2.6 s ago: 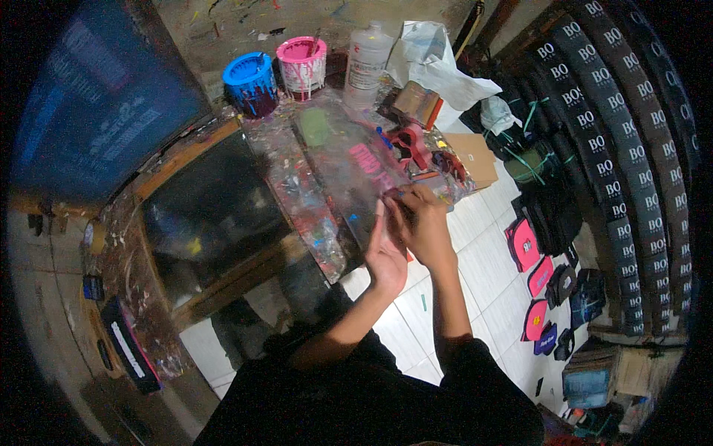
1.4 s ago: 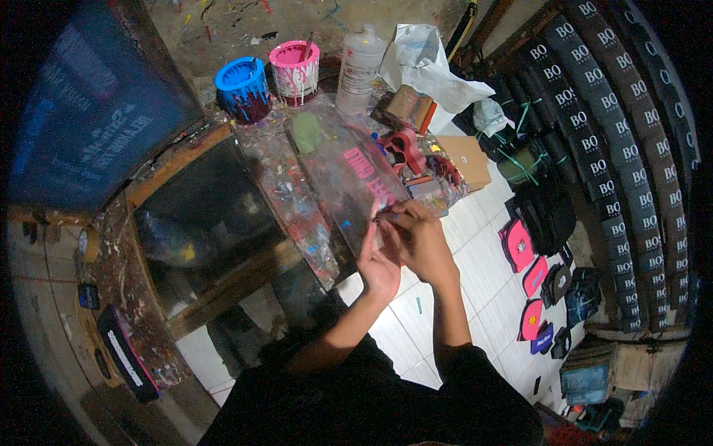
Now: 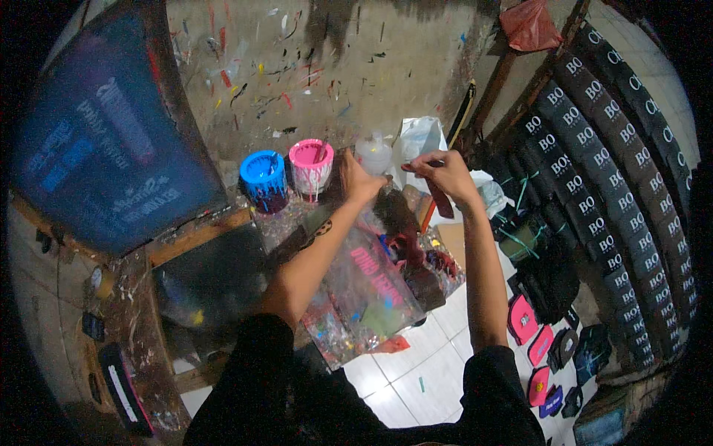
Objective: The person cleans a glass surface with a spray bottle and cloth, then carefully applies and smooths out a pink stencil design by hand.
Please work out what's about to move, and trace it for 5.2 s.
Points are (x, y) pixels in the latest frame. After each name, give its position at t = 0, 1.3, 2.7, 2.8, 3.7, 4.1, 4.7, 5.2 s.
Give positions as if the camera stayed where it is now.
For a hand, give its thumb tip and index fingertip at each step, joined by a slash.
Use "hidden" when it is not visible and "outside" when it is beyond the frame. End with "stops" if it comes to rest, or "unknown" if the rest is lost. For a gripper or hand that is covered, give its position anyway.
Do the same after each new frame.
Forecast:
clear plastic sheet with pink lettering: (365, 279) (365, 279) (365, 279) (365, 279) (356, 267) (359, 264) stops
translucent plastic bottle: (373, 159) (390, 160) (380, 169) stops
red cloth strip: (439, 197) (448, 216) (457, 307) (457, 309) (397, 307) (400, 305) (393, 311) (388, 315)
left hand: (386, 177)/(349, 148) (404, 183)/(428, 160) (387, 244)/(374, 235) (377, 275)/(374, 276) (374, 314)/(387, 292) stops
right hand: (417, 168)/(415, 165) (454, 196)/(447, 194) (474, 286)/(462, 281) (471, 289)/(461, 286) (405, 319)/(393, 303) (407, 320)/(394, 303) (403, 329)/(391, 311) (398, 333)/(388, 316)

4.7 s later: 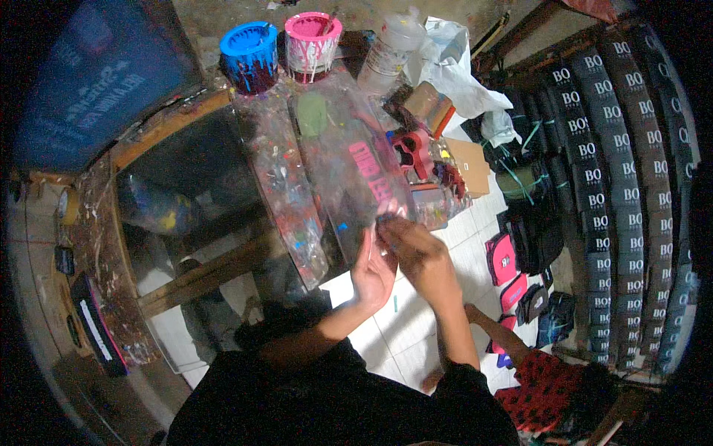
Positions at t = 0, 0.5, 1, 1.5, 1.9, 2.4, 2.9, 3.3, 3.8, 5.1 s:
red cloth strip: (385, 226) (380, 231) (388, 213) (382, 238) (379, 211) (387, 207) (375, 225) (369, 222) (372, 230) (379, 224)
left hand: (363, 231)/(384, 206) (363, 231)/(385, 205) (362, 230)/(388, 206) (364, 230)/(390, 204) (358, 235)/(389, 213) (330, 243)/(355, 222) (365, 257)/(370, 229) (352, 249)/(373, 228) (370, 246)/(387, 227) (374, 240)/(392, 218)
right hand: (394, 251)/(384, 227) (388, 255)/(379, 233) (401, 246)/(391, 232) (396, 254)/(387, 240) (392, 232)/(379, 219) (404, 219)/(387, 205) (390, 248)/(374, 226) (380, 255)/(369, 229) (386, 248)/(374, 225) (394, 241)/(383, 224)

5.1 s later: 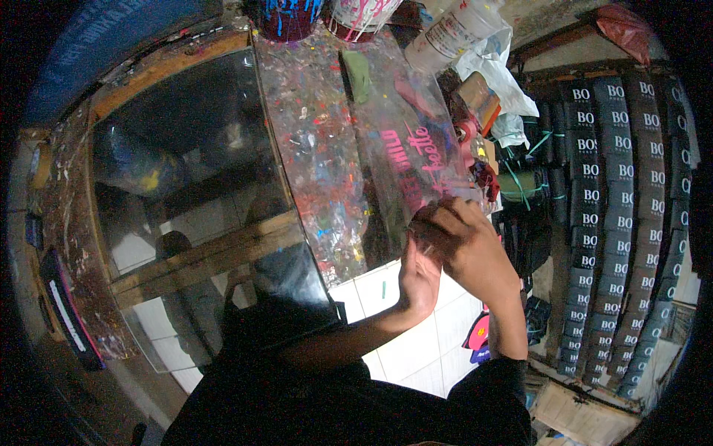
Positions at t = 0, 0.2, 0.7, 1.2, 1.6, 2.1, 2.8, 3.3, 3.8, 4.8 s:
red cloth strip: (422, 221) (431, 211) (432, 210) (435, 207) (427, 214) (431, 211) (420, 217) (424, 215) (427, 215) (410, 222)
left hand: (405, 236)/(425, 213) (410, 239)/(429, 215) (408, 242)/(420, 223) (413, 239)/(427, 216) (417, 246)/(429, 220) (423, 245)/(424, 213) (417, 246)/(411, 215) (420, 246)/(417, 213) (415, 246)/(418, 220) (415, 251)/(418, 226)
right hand: (436, 243)/(427, 222) (436, 240)/(428, 220) (439, 238)/(430, 214) (445, 236)/(439, 212) (436, 239)/(430, 217) (442, 236)/(433, 217) (439, 242)/(426, 218) (443, 238)/(431, 219) (446, 239)/(429, 218) (428, 247)/(422, 229)

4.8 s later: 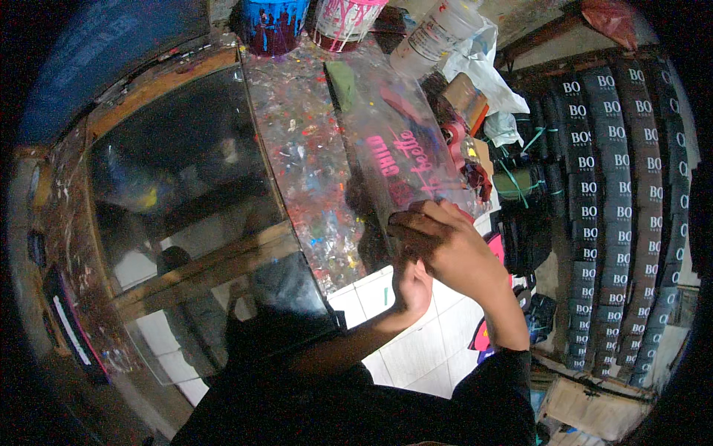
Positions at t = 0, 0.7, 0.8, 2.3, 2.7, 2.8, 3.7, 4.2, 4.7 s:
red cloth strip: (401, 226) (401, 224) (409, 207) (419, 199) (419, 220) (438, 202) (408, 216) (414, 209) (434, 200)
right hand: (420, 250)/(413, 232) (421, 243)/(404, 225) (426, 232)/(411, 212) (433, 227)/(417, 209) (445, 232)/(425, 218) (453, 227)/(433, 211) (432, 240)/(416, 223) (435, 238)/(417, 219) (455, 225)/(433, 205)

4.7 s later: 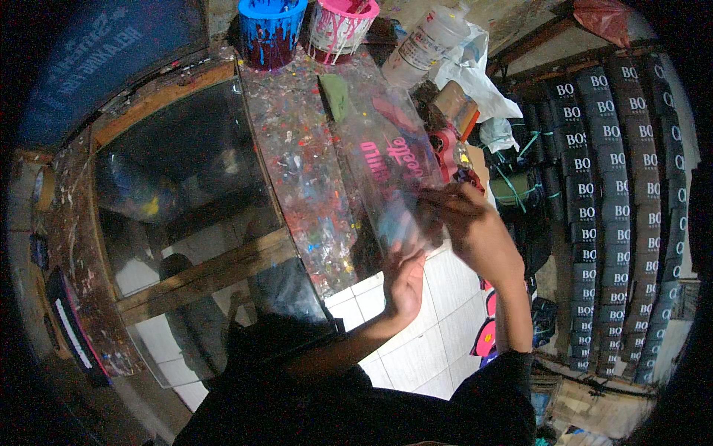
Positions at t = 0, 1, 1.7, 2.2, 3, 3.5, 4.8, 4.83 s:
red cloth strip: (429, 207) (401, 237) (327, 204) stops
red rag with blue stains: (443, 149) (443, 149) (435, 151) (528, 151) (422, 192) (424, 195) (430, 209) (434, 202)
left hand: (412, 260)/(404, 231) (394, 255)/(408, 229) (415, 244)/(408, 204) (423, 239)/(403, 204) (428, 245)/(429, 230) (424, 244)/(430, 223) (431, 245)/(424, 221) (431, 245)/(425, 221)
right hand: (449, 229)/(426, 210) (422, 250)/(405, 223) (447, 166)/(455, 161) (561, 145)/(552, 137) (430, 219)/(416, 199) (434, 228)/(420, 209) (441, 234)/(425, 220) (445, 225)/(428, 211)

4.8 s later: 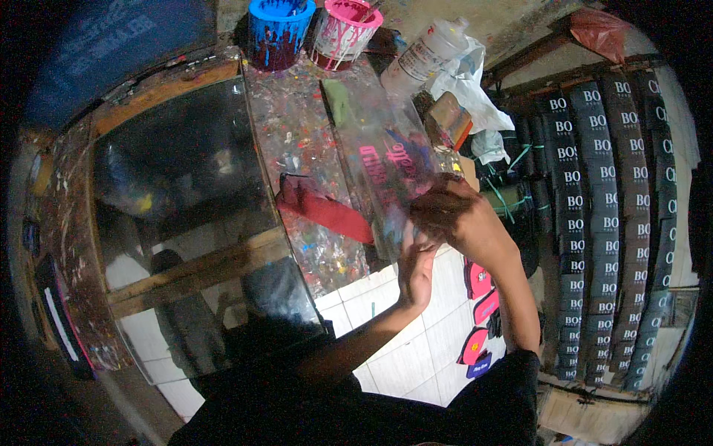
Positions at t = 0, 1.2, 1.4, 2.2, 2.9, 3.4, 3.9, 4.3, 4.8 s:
red rag with blue stains: (427, 209) (438, 203) (422, 198) (401, 193) (386, 217) (377, 236) (382, 233) (382, 222) (398, 224)
left hand: (422, 250)/(416, 227) (414, 255)/(417, 222) (404, 248)/(408, 215) (377, 245)/(395, 235) (359, 254)/(385, 226) (364, 250)/(383, 220) (370, 252)/(390, 226) (368, 250)/(391, 222) (370, 246)/(392, 213)
right hand: (436, 231)/(421, 216) (439, 227)/(433, 199) (431, 210)/(418, 187) (412, 224)/(401, 199) (415, 252)/(399, 224) (413, 259)/(387, 235) (418, 263)/(396, 240) (409, 264)/(399, 229) (409, 271)/(413, 224)

